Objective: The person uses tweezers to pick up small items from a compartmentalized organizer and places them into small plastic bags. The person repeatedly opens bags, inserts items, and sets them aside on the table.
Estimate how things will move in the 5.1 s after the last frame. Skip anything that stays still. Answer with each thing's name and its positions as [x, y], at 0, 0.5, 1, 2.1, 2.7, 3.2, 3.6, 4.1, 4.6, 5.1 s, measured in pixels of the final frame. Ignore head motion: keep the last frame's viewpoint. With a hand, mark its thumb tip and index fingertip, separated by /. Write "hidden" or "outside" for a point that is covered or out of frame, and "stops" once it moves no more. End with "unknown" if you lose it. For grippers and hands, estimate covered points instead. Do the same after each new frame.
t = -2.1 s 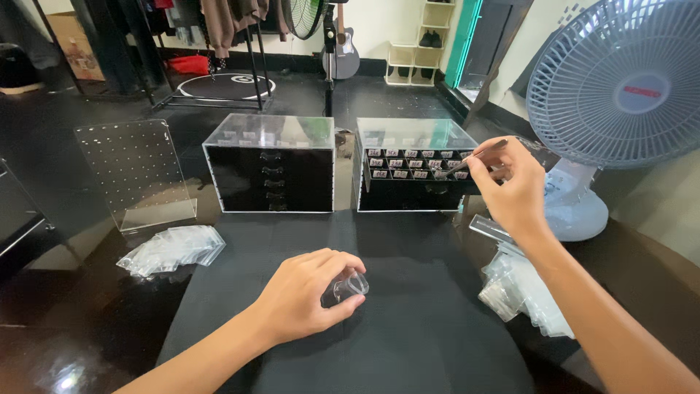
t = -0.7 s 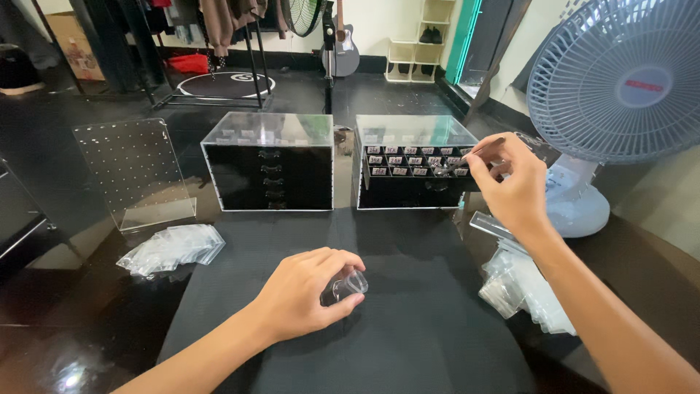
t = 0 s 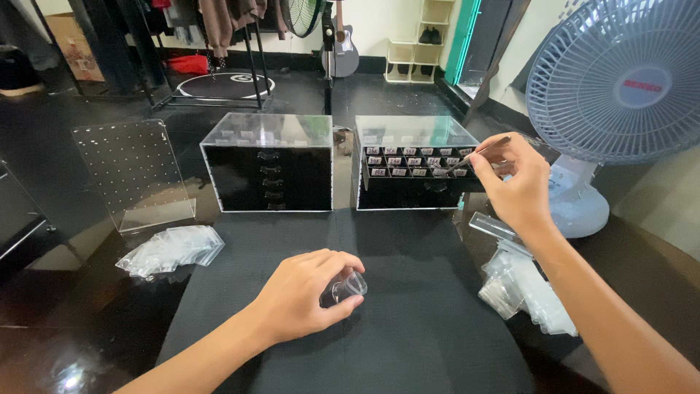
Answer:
metal tweezers: [477, 156] [480, 152] [409, 211] hidden hidden hidden hidden [421, 277] stops
small clear zip bag: [343, 288] [343, 288] [341, 274] [352, 293] [354, 290] [353, 294] [358, 279] [236, 217] [192, 223] hidden
small clear zip bag: hidden hidden hidden hidden hidden hidden hidden hidden [496, 283] [455, 261]
left hand: [359, 301]/[359, 275] [358, 301]/[358, 276] [357, 282]/[349, 250] [370, 290]/[357, 269] [358, 275]/[359, 281] [358, 275]/[356, 282] [353, 262]/[353, 271] [238, 194]/[246, 205] [196, 214]/[205, 214] [315, 248]/[314, 251]
right hand: [474, 156]/[479, 155] [480, 153]/[484, 151] [409, 210]/[407, 214] [368, 271]/[366, 275] [369, 275]/[371, 280] [367, 279]/[364, 281] [372, 268]/[370, 273] [494, 275]/[503, 273] [499, 275]/[501, 276] [470, 261]/[470, 266]

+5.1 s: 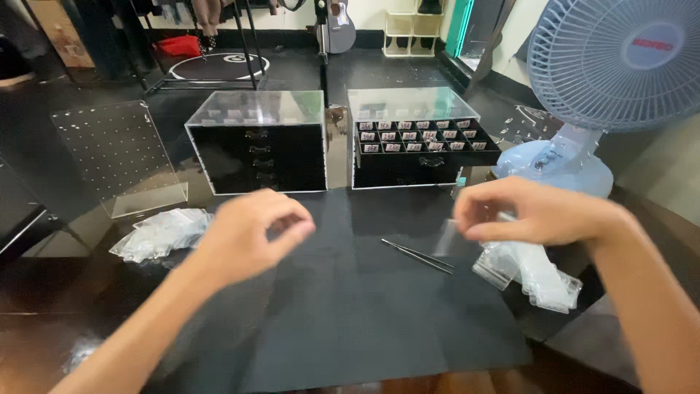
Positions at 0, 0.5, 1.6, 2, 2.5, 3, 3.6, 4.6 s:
metal tweezers: [418, 255] hidden hidden hidden hidden [410, 249] [492, 109] [469, 127]
small clear zip bag: [452, 238] [360, 288] [356, 280] [343, 270] [341, 260] [332, 253] [336, 257] [336, 262]
left hand: [308, 229]/[307, 231] [364, 274]/[363, 275] [356, 267]/[351, 268] [364, 286]/[359, 242] [358, 269]/[354, 239] [345, 259]/[344, 235] [353, 267]/[350, 240] [353, 273]/[351, 247]
right hand: [467, 237]/[467, 242] [368, 249]/[373, 259] [362, 273]/[362, 274] [361, 265]/[366, 271] [381, 237]/[375, 238] [411, 254]/[417, 252] [490, 111]/[491, 108] [466, 129]/[466, 131]

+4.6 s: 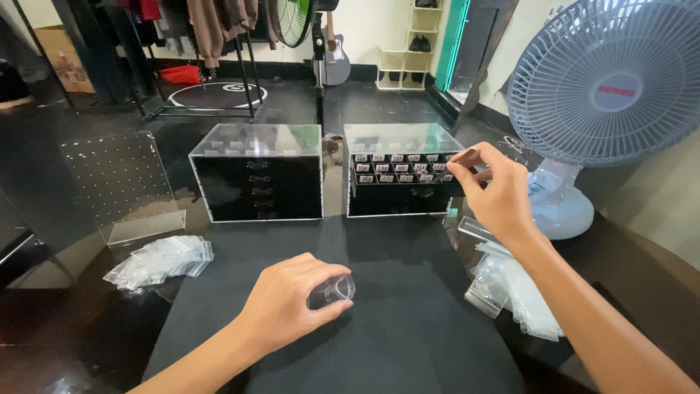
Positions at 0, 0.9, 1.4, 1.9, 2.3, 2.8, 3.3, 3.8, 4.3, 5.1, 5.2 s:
metal tweezers: [456, 163] [413, 202] [392, 218] [387, 275] stops
small clear zip bag: [331, 291] [336, 286] [332, 280] [326, 287] [338, 308] [347, 293] [353, 282] [351, 290] [349, 291] [176, 226] [173, 231]
left hand: [348, 302]/[346, 276] [359, 303]/[355, 273] [355, 300]/[348, 270] [347, 284]/[333, 282] [360, 300]/[344, 293] [348, 283]/[349, 292] [346, 279]/[350, 282] [345, 285]/[350, 292] [341, 281]/[343, 285] [172, 209]/[177, 209] [159, 227]/[172, 228]
right hand: [453, 165]/[453, 167] [419, 197]/[417, 198] [401, 225]/[391, 229] [371, 274]/[369, 271] [358, 285]/[355, 287] [361, 286]/[364, 291] [371, 273]/[371, 280] [362, 281]/[359, 282] [363, 276]/[361, 279] [482, 297]/[466, 282] [477, 293]/[473, 290]

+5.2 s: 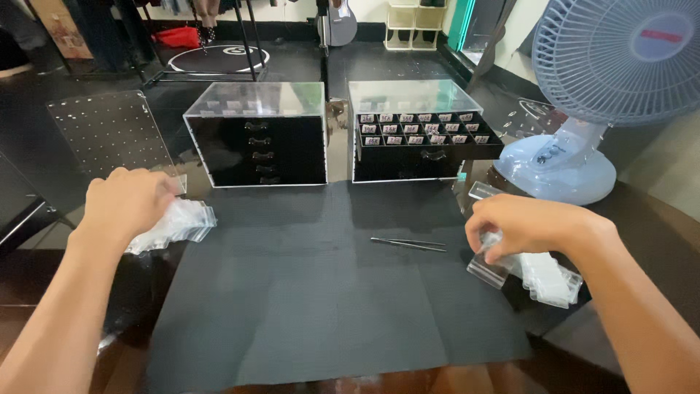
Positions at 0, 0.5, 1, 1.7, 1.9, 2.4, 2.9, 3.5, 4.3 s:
metal tweezers: [408, 243] [408, 243] [408, 243] [402, 242] [401, 241] [399, 241] [406, 197] [466, 123] [468, 123]
small clear zip bag: [490, 263] [379, 225] [364, 278] [358, 273] [352, 255] [337, 244] [337, 245] [339, 252] [337, 246]
left hand: [161, 193]/[175, 194] [342, 237]/[345, 224] [361, 260]/[365, 255] [369, 280]/[345, 266] [358, 266]/[360, 238] [349, 251]/[350, 227] [349, 254]/[349, 230] [355, 261]/[354, 242] [353, 257]/[349, 234]
right hand: [489, 261]/[485, 257] [392, 229]/[393, 229] [376, 265]/[373, 283] [370, 259]/[378, 273] [371, 255]/[373, 264] [408, 237]/[410, 237] [415, 200]/[408, 208] [467, 126]/[466, 127] [469, 121]/[470, 122]

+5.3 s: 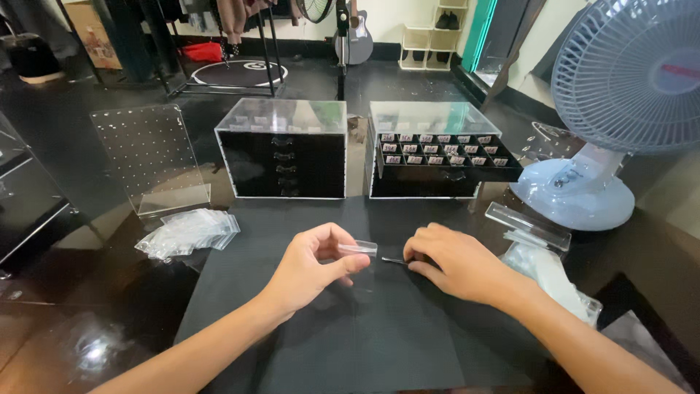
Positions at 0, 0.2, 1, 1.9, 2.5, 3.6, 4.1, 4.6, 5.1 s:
metal tweezers: [407, 263] [421, 266] stops
small clear zip bag: [357, 264] [364, 279] [374, 272] [372, 280] [330, 217] hidden hidden hidden hidden
small clear zip bag: hidden hidden hidden hidden hidden [524, 240] [544, 212] [376, 279] [372, 288]
left hand: [369, 260]/[359, 253] [377, 274]/[367, 267] [374, 264]/[377, 267] [373, 271]/[373, 281] [318, 207]/[329, 206] [292, 220]/[297, 217] [329, 235]/[325, 243] [376, 265]/[386, 280] [373, 274]/[377, 277]
right hand: [412, 267]/[416, 266] [388, 265]/[382, 259] [392, 261]/[394, 264] [386, 272]/[387, 276] [451, 228]/[467, 240] [534, 237]/[532, 236] [545, 213]/[542, 217] [382, 318]/[371, 292] [390, 272]/[395, 287]

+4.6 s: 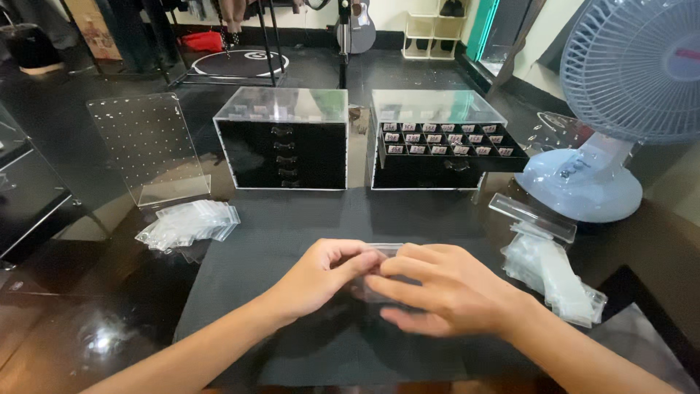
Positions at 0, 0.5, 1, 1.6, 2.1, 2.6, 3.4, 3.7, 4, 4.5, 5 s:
metal tweezers: [423, 258] [423, 258] hidden hidden hidden hidden [447, 183] [522, 130] [505, 134] stops
small clear zip bag: [377, 271] [374, 280] [382, 285] [379, 289] [375, 286] [364, 268] [352, 256] [354, 258] [354, 259] stops
left hand: [378, 257]/[388, 272] [375, 266]/[379, 269] [381, 273]/[388, 262] [369, 264]/[373, 270] [390, 298]/[378, 279] [378, 274]/[379, 247] [368, 262]/[367, 240] [374, 265]/[371, 243] [374, 269]/[372, 245] [374, 272]/[372, 250] [373, 274]/[373, 252]
right hand: [384, 311]/[372, 284] [392, 264]/[397, 279] [394, 258]/[381, 260] [386, 274]/[379, 263] [393, 274]/[383, 269] [395, 259]/[387, 256] [446, 203]/[441, 189] [517, 127]/[522, 129] [500, 137]/[502, 138] [500, 133]/[506, 136] [501, 129]/[508, 137]

